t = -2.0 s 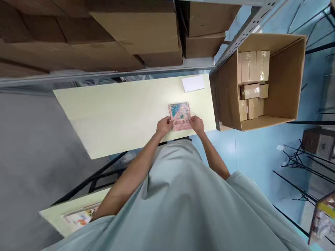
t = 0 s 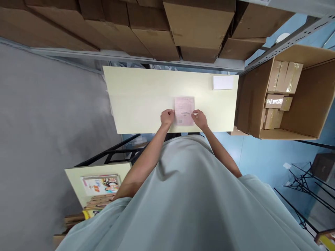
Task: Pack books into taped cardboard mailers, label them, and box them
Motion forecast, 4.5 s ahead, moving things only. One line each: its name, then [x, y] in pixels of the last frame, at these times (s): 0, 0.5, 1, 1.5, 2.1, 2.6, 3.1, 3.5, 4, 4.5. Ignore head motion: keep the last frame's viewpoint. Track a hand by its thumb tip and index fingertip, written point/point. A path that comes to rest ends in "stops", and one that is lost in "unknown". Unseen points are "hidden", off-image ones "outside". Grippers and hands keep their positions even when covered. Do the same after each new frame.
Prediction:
translucent wrapping sheet: [183, 112] [179, 112] [169, 113] [169, 113] [169, 113] [169, 113] [168, 110] [161, 112] [166, 112] [171, 112]
yellow and black utility knife: hidden outside outside outside [196, 55] [189, 109] [184, 110] [176, 106] [174, 104] [173, 103]
left hand: [174, 110]/[176, 112] [171, 113]/[173, 114] [165, 79]/[170, 79] outside [167, 90]/[172, 90] [175, 113]/[174, 112] [174, 115]/[173, 113] [173, 115]/[173, 115] [167, 98]/[166, 103] [169, 98]/[166, 100]
right hand: [192, 114]/[192, 113] [186, 121]/[188, 114] [190, 90]/[190, 83] outside [197, 64]/[198, 52] [190, 114]/[191, 110] [185, 115]/[187, 110] [173, 111]/[178, 107] [172, 109]/[177, 101] [172, 110]/[175, 101]

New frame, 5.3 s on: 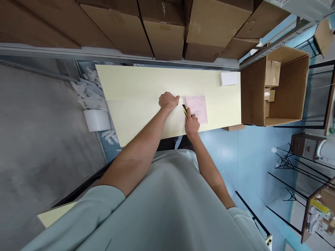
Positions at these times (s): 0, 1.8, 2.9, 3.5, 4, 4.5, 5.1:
small pink book: [196, 109] [196, 109] [196, 109] [196, 109] [199, 109] [210, 109] [207, 100]
translucent wrapping sheet: [195, 109] [198, 109] [198, 109] [198, 109] [200, 108] [211, 109] [209, 100]
yellow and black utility knife: [186, 111] [203, 129] outside outside stops
left hand: [178, 97]/[175, 99] [184, 107]/[183, 108] [221, 43]/[217, 36] [188, 115]/[185, 113] [190, 116]/[188, 115] unknown
right hand: [187, 117]/[188, 107] [201, 135]/[204, 125] outside [209, 108]/[209, 106] [202, 109]/[202, 110] [209, 111]/[210, 109] [211, 106]/[212, 104]

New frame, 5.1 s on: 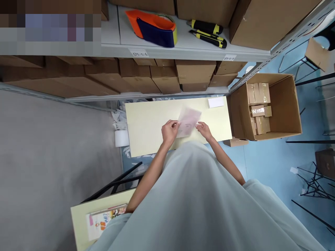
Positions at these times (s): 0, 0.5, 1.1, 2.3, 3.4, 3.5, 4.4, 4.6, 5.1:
small pink book: [188, 122] [179, 120] [181, 125] [191, 122] [142, 122] [124, 120] [137, 115] stops
translucent wrapping sheet: [188, 122] [179, 120] [181, 125] [192, 122] [141, 122] [123, 120] [136, 116] stops
left hand: [180, 123]/[181, 124] [185, 127]/[188, 127] [171, 125]/[173, 125] [189, 127]/[188, 121] [144, 134]/[145, 125] [132, 134]/[134, 122] [142, 132]/[141, 125] [135, 155]/[131, 148] [120, 194]/[85, 198]
right hand: [194, 125]/[197, 123] [181, 122]/[183, 122] [190, 119]/[191, 123] [191, 120]/[190, 122] [140, 124]/[145, 122] [126, 120]/[133, 118] [130, 120]/[134, 119] [128, 148]/[134, 143] [112, 205]/[96, 191]

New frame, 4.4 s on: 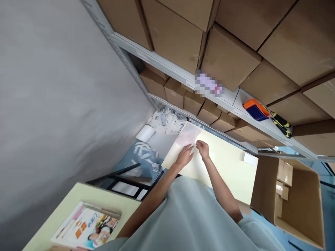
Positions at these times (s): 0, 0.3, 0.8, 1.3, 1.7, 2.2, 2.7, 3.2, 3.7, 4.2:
small cardboard mailer box: hidden hidden outside outside outside outside outside outside outside [210, 173]
left hand: [192, 153]/[194, 147] [186, 174]/[187, 165] [174, 213]/[166, 202] outside outside outside unknown
right hand: [196, 142]/[195, 141] [193, 168]/[192, 163] [167, 222]/[162, 196] outside unknown

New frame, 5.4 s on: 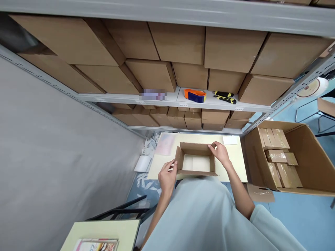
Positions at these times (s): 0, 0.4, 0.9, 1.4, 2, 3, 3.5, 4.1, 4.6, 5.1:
small cardboard mailer box: [196, 160] [198, 160] [199, 161] [198, 158] [196, 159] [195, 155] [196, 154] [200, 150] [208, 154] [206, 154]
left hand: [176, 162]/[176, 160] [183, 165]/[185, 164] [185, 158]/[183, 154] [187, 155]/[184, 150] [184, 154]/[182, 148] [184, 154]/[182, 148] [185, 151]/[183, 146] [191, 148]/[186, 142] [197, 153]/[194, 148] [195, 151]/[192, 148]
right hand: [209, 145]/[210, 147] [209, 145]/[209, 145] [214, 154]/[212, 154] [212, 157]/[212, 153] [210, 155]/[212, 152] [210, 155]/[212, 152] [210, 152]/[211, 150] [214, 150]/[216, 148] [220, 153]/[222, 151] [217, 154]/[219, 152]

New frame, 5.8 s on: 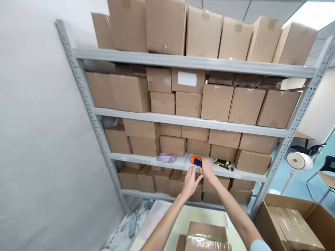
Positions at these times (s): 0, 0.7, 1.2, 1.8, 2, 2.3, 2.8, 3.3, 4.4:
orange and blue tape dispenser: [198, 161] [199, 178] [208, 226] [212, 243] [210, 247] outside outside outside outside
left hand: [201, 176]/[196, 166] [196, 193]/[194, 189] [208, 238]/[207, 237] [199, 236]/[198, 229] [201, 230]/[202, 226] [206, 235]/[204, 240] [208, 245]/outside outside outside
right hand: [199, 167]/[201, 159] [203, 187]/[202, 184] [208, 235]/[206, 230] [208, 250]/[207, 245] outside outside outside outside outside

